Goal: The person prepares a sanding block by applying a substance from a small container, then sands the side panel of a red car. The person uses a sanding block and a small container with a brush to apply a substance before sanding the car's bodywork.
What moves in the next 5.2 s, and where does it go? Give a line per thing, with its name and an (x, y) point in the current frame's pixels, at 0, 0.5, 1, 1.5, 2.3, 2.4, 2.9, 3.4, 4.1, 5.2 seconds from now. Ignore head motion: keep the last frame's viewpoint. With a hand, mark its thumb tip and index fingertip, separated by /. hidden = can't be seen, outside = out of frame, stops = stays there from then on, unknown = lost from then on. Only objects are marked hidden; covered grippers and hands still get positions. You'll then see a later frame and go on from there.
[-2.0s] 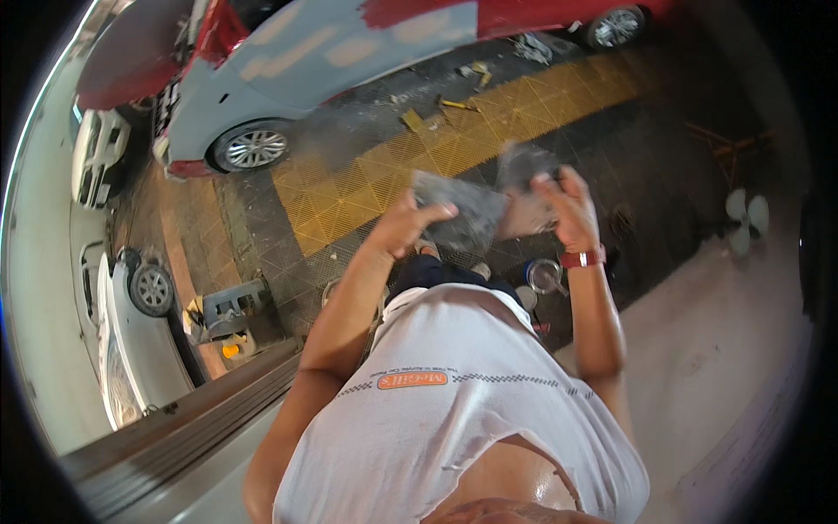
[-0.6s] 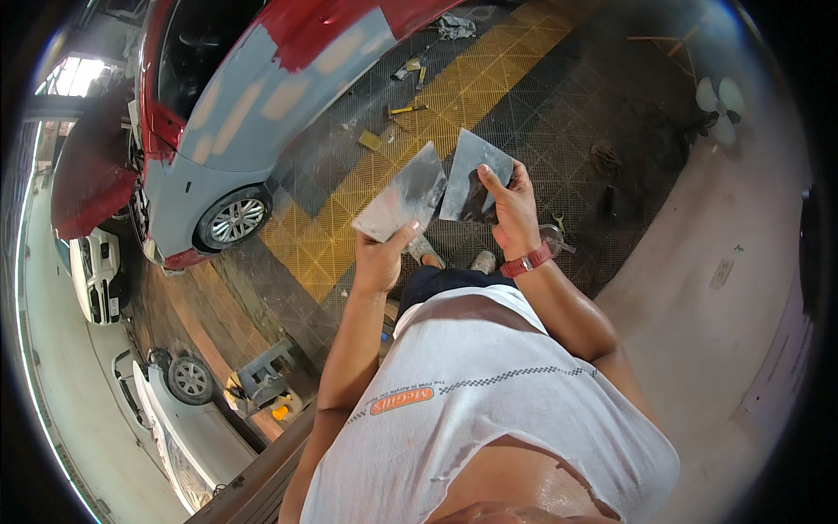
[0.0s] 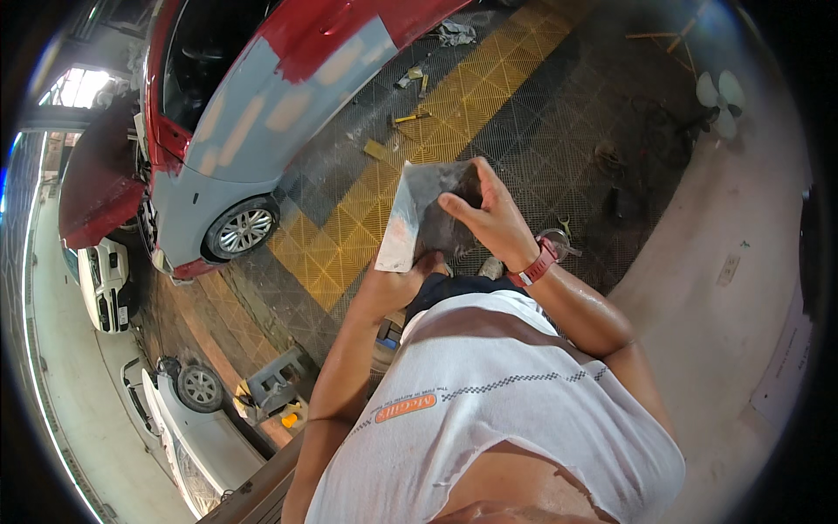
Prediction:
metal spreader plate with pink filler stains: (399, 229) (403, 234) (396, 240) (396, 220) (387, 204) (390, 205) (386, 231) (414, 265) (375, 218) (400, 233)
metal spreader with black grip: (443, 204) (450, 180) (441, 207) (446, 184) (456, 197) (457, 207) (428, 219) (407, 229) (458, 205) (443, 218)
left hand: (439, 258)/(424, 217) (439, 270)/(422, 215) (443, 268)/(424, 208) (428, 245)/(410, 202) (398, 234)/(383, 206) (402, 232)/(392, 209) (421, 241)/(421, 221) (428, 265)/(425, 245) (380, 232)/(374, 217) (391, 234)/(389, 215)
right hand: (443, 192)/(455, 168) (446, 166)/(470, 126) (442, 184)/(454, 149) (447, 170)/(458, 156) (466, 183)/(447, 181) (465, 191)/(453, 197) (433, 213)/(438, 190) (412, 237)/(417, 200) (463, 190)/(459, 174) (445, 204)/(449, 179)

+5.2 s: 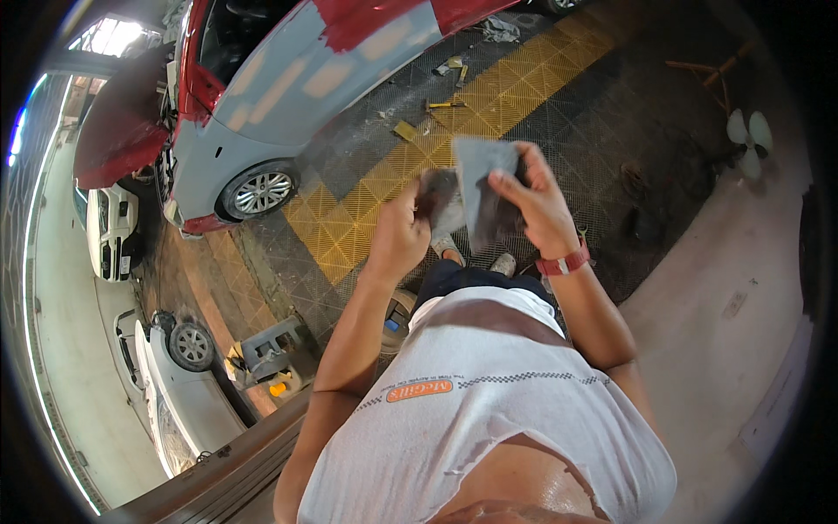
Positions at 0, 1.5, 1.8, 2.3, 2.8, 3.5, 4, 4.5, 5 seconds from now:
metal spreader plate with pink filler stains: (440, 200) (437, 188) (439, 197) (464, 181) (452, 216) (430, 204) (538, 202) (547, 220) (530, 227)
metal spreader with black grip: (486, 191) (499, 157) (479, 184) (517, 181) (528, 151) (506, 197) (561, 178) (580, 212) (553, 204)
left hand: (431, 199)/(432, 181) (442, 205)/(446, 194) (420, 189)/(451, 170) (462, 202)/(458, 178) (444, 213)/(442, 203) (431, 219)/(427, 200) (434, 415)/(460, 406) (353, 329)/(363, 325) (319, 358)/(377, 328)
right hand: (492, 177)/(496, 156) (505, 141)/(516, 127) (481, 168)/(485, 154) (528, 161)/(516, 158) (525, 144)/(525, 136) (514, 197)/(509, 184) (562, 207)/(557, 211) (581, 224)/(585, 239) (555, 228)/(557, 240)

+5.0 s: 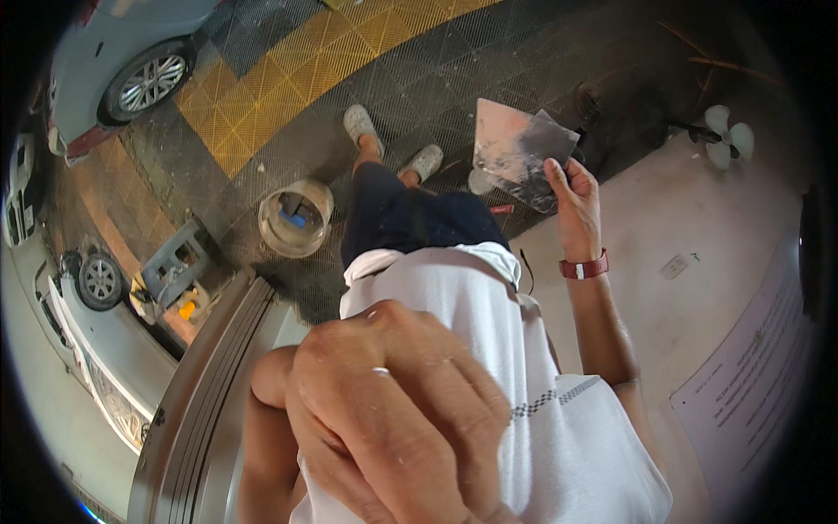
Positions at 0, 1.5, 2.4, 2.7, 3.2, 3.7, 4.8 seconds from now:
metal spreader plate with pink filler stains: (515, 151) (348, 51) (421, 101) (381, 53) (440, 118) (423, 33) (468, 102)
metal spreader with black grip: (553, 131) (458, 152) (540, 87) (521, 113) (500, 88) (433, 154) (448, 205)
left hand: outside (318, 81)/(307, 58) (403, 110)/(396, 85) (393, 86)/(378, 65) (434, 138)/(418, 80) (404, 54)/(407, 55) (422, 122)/(438, 107)
right hand: (549, 162)/(547, 176) (455, 143)/(466, 129) (568, 84)/(550, 67) (496, 158)/(510, 97) (482, 119)/(472, 121) (454, 160)/(459, 140) (467, 218)/(480, 203)

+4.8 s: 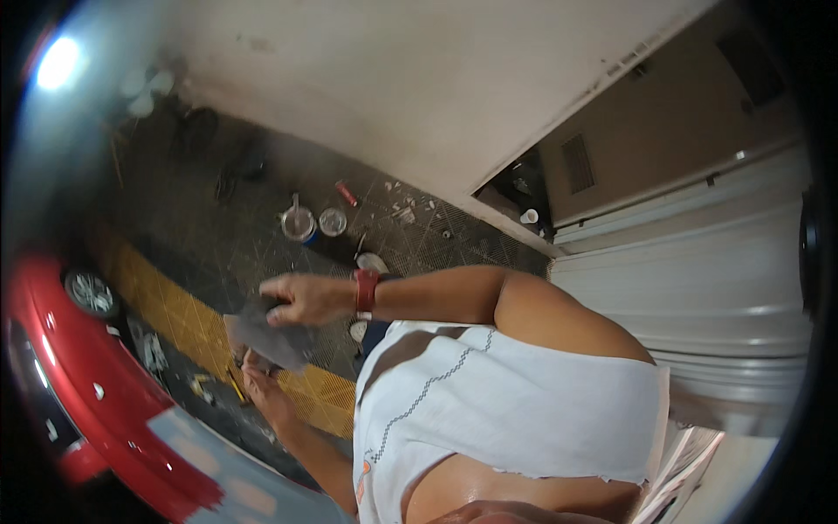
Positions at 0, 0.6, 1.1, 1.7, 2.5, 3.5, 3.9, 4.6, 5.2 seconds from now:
metal spreader plate with pink filler stains: (240, 335) (345, 262) (418, 179) (444, 136) (488, 145) (486, 152) (502, 182) (497, 190) (498, 194)
metal spreader with black grip: (275, 335) (358, 209) (449, 121) (476, 170) (545, 145) (543, 169) (552, 143) (531, 153) (514, 160)
left hand: (263, 355)/(256, 344) (323, 257)/(322, 258) (422, 177)/(387, 150) (442, 150)/(428, 159) (512, 179)/(480, 154) (510, 169)/(482, 172) (523, 199)/(491, 185) (509, 178)/(475, 179) (507, 186)/(474, 179)
right hand: (272, 323)/(266, 314) (380, 214)/(364, 194) (459, 145)/(444, 151) (482, 169)/(473, 154) (550, 150)/(537, 140) (540, 160)/(526, 151) (556, 143)/(545, 142) (524, 195)/(509, 171) (522, 159)/(509, 167)

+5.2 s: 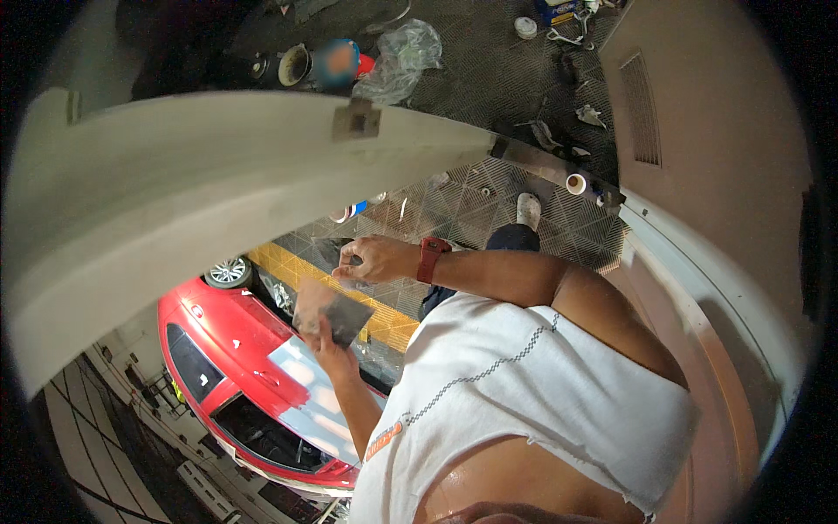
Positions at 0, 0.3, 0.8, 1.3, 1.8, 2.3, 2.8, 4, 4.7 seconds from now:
metal spreader plate with pink filler stains: (330, 312) (292, 314) (296, 324) (306, 322) (315, 309) (332, 271) (324, 239) (320, 229) (312, 243)
metal spreader with black grip: (350, 266) (344, 282) (292, 297) (307, 284) (307, 296) (327, 260) (316, 231) hidden (304, 252)
long flat stirring stick: hidden (329, 197) (329, 197) (329, 197) (329, 197) (329, 197) (334, 198) (339, 198) (327, 215)
left hand: (317, 320)/(299, 309) (289, 319)/(279, 311) (288, 331)/(288, 323) (301, 327)/(306, 318) (311, 315)/(316, 308) (328, 276)/(333, 271) (321, 244)/(321, 240) (314, 237)/(319, 229) (306, 252)/(309, 242)
right hand: (341, 277)/(349, 272) (333, 296)/(344, 289) (302, 303)/(289, 290) (307, 287)/(305, 275) (343, 294)/(345, 286) (352, 258)/(356, 254) (331, 195)/(336, 193) (330, 190)/(335, 186) (350, 242)/(337, 245)

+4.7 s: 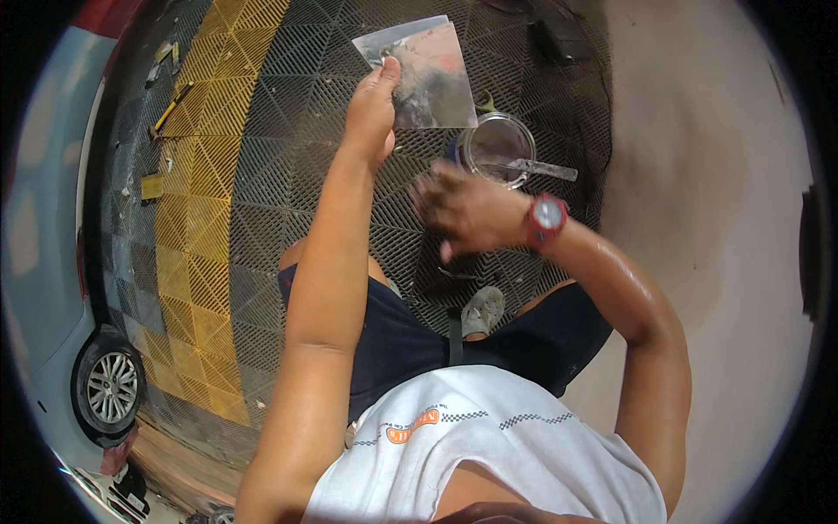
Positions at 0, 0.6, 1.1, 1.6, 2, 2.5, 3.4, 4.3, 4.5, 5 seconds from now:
metal spreader plate with pink filler stains: (426, 76) (404, 71) (371, 64) (422, 83) (443, 96) (495, 119) (500, 112) (507, 118) (502, 107) (505, 110)
metal spreader with black grip: (386, 39) (362, 37) (382, 47) (398, 56) (409, 62) (469, 76) (472, 65) (577, 113) (535, 141) (546, 152)
long flat stirring stick: (537, 168) (537, 168) (537, 168) (515, 154) (549, 172) (570, 179) (563, 177) (560, 160) hidden hidden
left hand: (393, 52)/(419, 57) (370, 53)/(393, 56) (340, 57)/(360, 57) (389, 65)/(407, 69) (426, 74)/(426, 84) (480, 89)/(491, 96) (482, 91)/(493, 92) (499, 91)/(512, 93) (491, 95)/(498, 97) (484, 85)/(495, 80)
right hand: (443, 231)/(420, 174) (445, 244)/(428, 185) (455, 244)/(461, 229) (521, 142)/(513, 147) (606, 180)/(586, 174) (598, 283)/(596, 251) (597, 206)/(580, 193) (585, 144)/(563, 99) (545, 175)/(510, 143) (553, 184)/(553, 130)

